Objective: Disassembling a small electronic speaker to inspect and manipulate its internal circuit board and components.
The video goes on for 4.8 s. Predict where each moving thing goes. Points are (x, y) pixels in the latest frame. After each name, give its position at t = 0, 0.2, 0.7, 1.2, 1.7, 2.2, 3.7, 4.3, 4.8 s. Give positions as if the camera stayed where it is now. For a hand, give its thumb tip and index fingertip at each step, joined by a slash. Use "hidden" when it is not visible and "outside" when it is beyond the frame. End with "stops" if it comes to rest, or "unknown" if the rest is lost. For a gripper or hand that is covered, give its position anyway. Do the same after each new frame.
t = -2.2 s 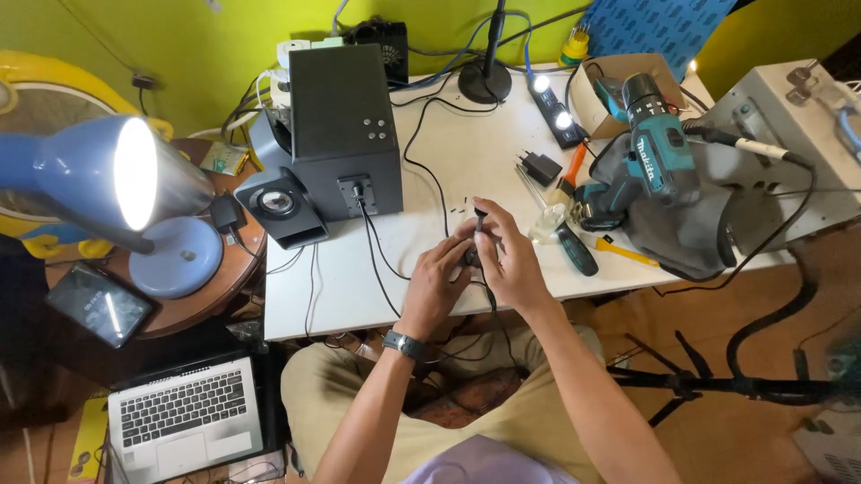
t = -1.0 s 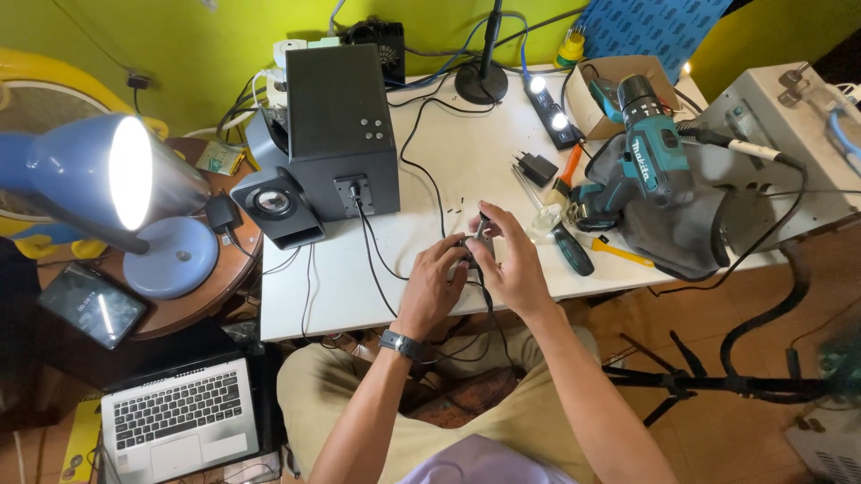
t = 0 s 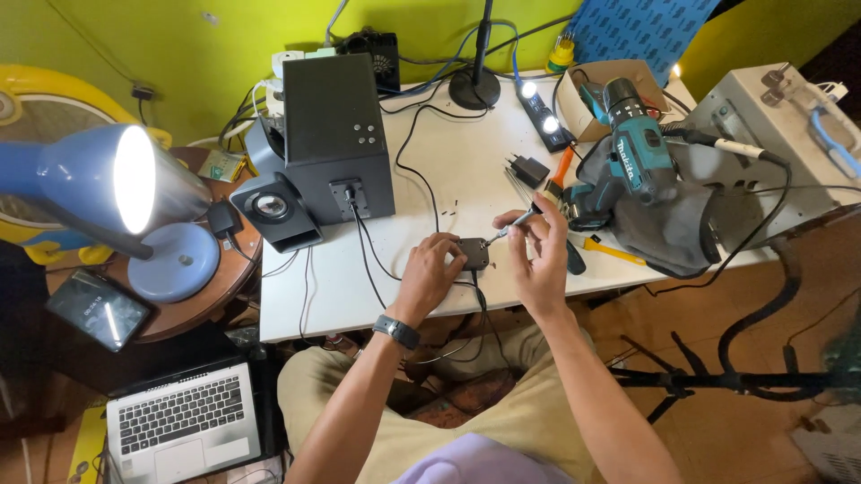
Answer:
small black wired speaker control box: (471, 253) (471, 254) (472, 254) (454, 246) (453, 251) (450, 248) (456, 251) stops
silver precision screwdriver: (513, 225) (522, 228) (494, 200) (476, 209) stops
left hand: (464, 260)/(460, 259) (463, 237)/(458, 238) (480, 273)/(473, 235) (463, 264)/(439, 227) (464, 267)/(444, 225) (439, 248)/(439, 226) (471, 266)/(449, 233) (470, 270)/(449, 242) (459, 271)/(448, 243)
right hand: (515, 228)/(536, 194) (520, 233)/(544, 199) (487, 218)/(486, 209) (461, 248)/(465, 230) (463, 248)/(470, 235) (462, 252)/(464, 239) (471, 249)/(473, 243) (461, 250)/(469, 237) (444, 259)/(466, 240)

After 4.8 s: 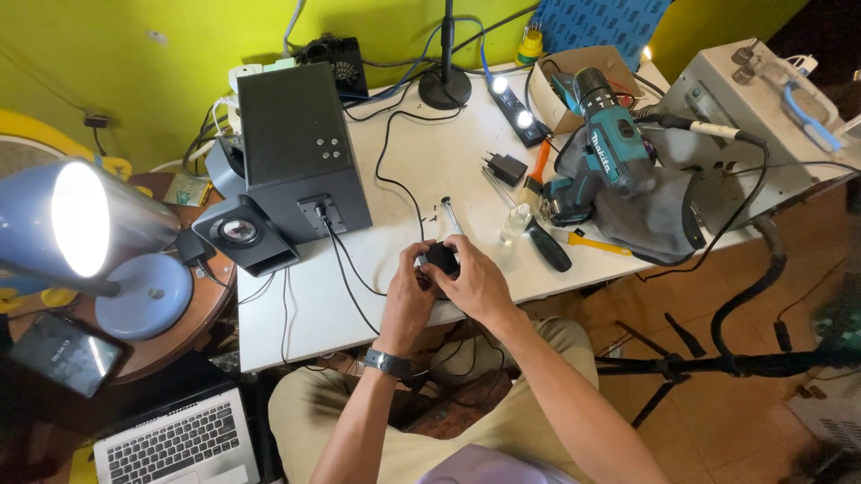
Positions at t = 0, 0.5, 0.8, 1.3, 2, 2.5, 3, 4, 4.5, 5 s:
small black wired speaker control box: (440, 259) (439, 259) (437, 260) (438, 258) (434, 261) (429, 260) (429, 251) (425, 254) (410, 247) (424, 239)
left hand: (440, 279)/(426, 251) (436, 288)/(428, 247) (431, 291)/(430, 241) (435, 284)/(431, 239) (445, 278)/(430, 242) (441, 274)/(426, 238) (434, 265)/(421, 228) (412, 261)/(411, 231) (384, 248)/(409, 230) (412, 240)/(421, 230)
right hand: (424, 268)/(446, 245) (415, 279)/(444, 248) (415, 276)/(448, 249) (417, 272)/(441, 242) (440, 246)/(447, 245) (437, 243)/(442, 241) (441, 244)/(441, 236) (416, 272)/(417, 230) (400, 268)/(397, 232) (422, 257)/(420, 214)

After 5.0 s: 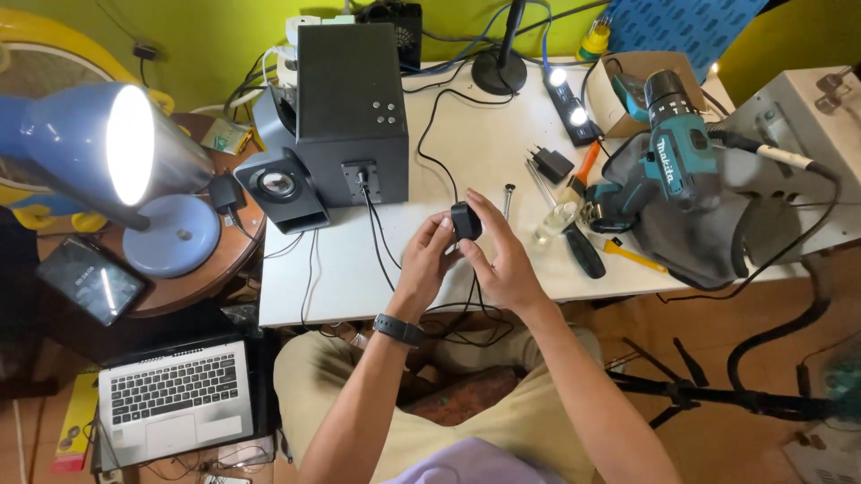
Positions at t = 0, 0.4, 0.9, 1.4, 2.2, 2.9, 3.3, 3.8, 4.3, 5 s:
small black wired speaker control box: (464, 222) (475, 235) (484, 234) (486, 232) (488, 234) (486, 237) (486, 238) (481, 236) stops
left hand: (449, 222)/(460, 212) (466, 231)/(467, 223) (490, 246)/(467, 221) (489, 240)/(469, 216) (476, 240)/(467, 223) (478, 239)/(480, 221) (467, 238)/(468, 217) (468, 237)/(466, 221) (467, 252)/(478, 206) (472, 254)/(470, 206)
right hand: (462, 240)/(467, 195) (477, 254)/(473, 208) (492, 251)/(490, 212) (492, 251)/(490, 211) (505, 248)/(498, 213) (478, 258)/(499, 218) (477, 257)/(499, 221) (480, 255)/(499, 217) (481, 253)/(504, 217) (490, 246)/(498, 219)

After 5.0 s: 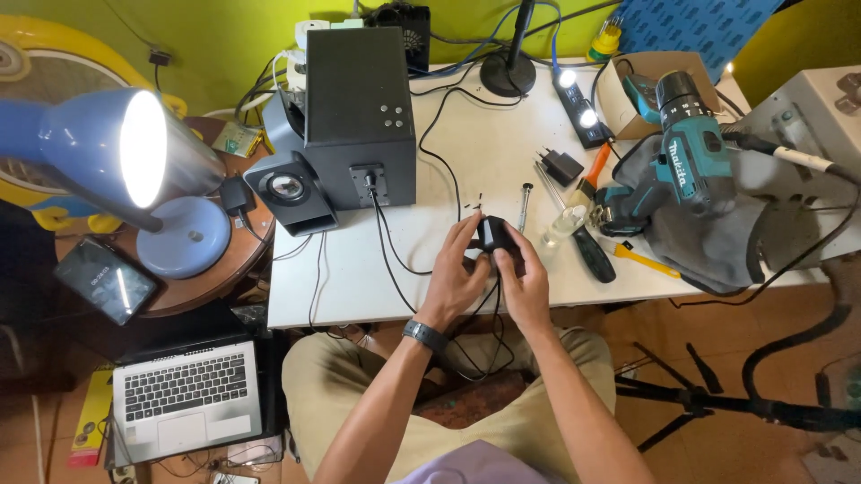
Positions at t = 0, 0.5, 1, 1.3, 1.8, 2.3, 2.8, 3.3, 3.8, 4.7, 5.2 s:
small black wired speaker control box: (492, 234) (493, 237) (490, 242) (489, 242) (485, 245) (483, 252) (483, 252) (483, 249) (481, 252) (485, 245) (487, 246)
left hand: (481, 257)/(479, 210) (490, 250)/(473, 217) (490, 253)/(479, 230) (491, 252)/(479, 232) (500, 259)/(477, 233) (504, 262)/(478, 237) (502, 262)/(475, 243) (497, 262)/(477, 235) (498, 260)/(479, 235) (483, 256)/(480, 227) (477, 254)/(479, 236)
right hand: (499, 250)/(507, 223) (508, 246)/(503, 231) (498, 249)/(500, 237) (502, 247)/(507, 226) (501, 253)/(499, 225) (504, 254)/(494, 227) (501, 254)/(495, 231) (498, 255)/(498, 230) (501, 256)/(498, 233) (497, 259)/(494, 234) (504, 260)/(493, 239)

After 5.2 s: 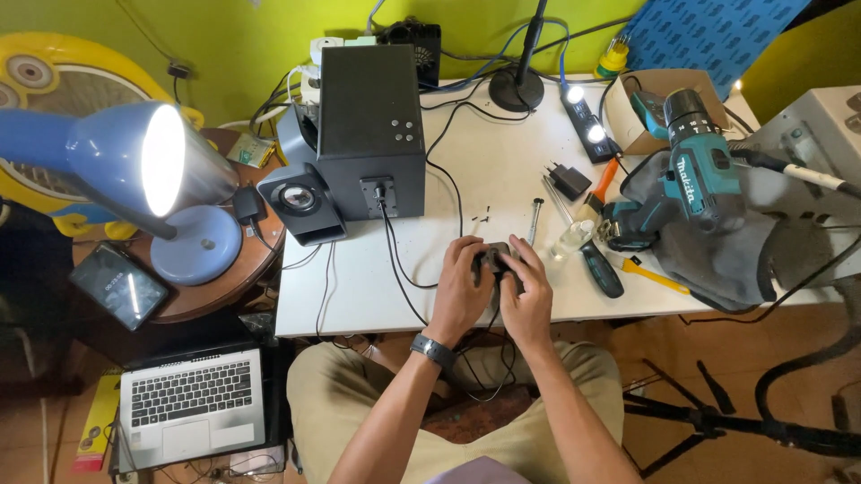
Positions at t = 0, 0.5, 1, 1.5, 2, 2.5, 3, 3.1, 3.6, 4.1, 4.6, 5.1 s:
left hand: (484, 266)/(486, 248) (485, 262)/(487, 254) (485, 263)/(487, 255) (486, 263)/(488, 256) (486, 263)/(488, 255) (485, 271)/(497, 261) stops

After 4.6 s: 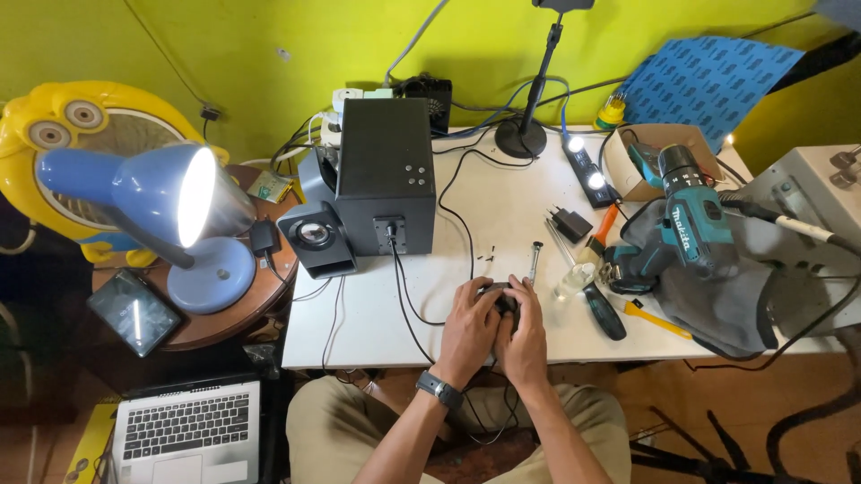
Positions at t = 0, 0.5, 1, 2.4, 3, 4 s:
small black wired speaker control box: (500, 298) (504, 298) (506, 296) (540, 290) (534, 277) (532, 278)
left hand: (492, 305)/(502, 296) (491, 304)/(502, 295) (490, 300)/(503, 291) (559, 253)/(568, 242) (551, 243)/(560, 241) (547, 245)/(555, 242)
right hand: (512, 313)/(504, 290) (512, 310)/(510, 285) (515, 307)/(517, 280) (748, 150)/(734, 138) (685, 156)/(671, 155) (694, 147)/(680, 152)

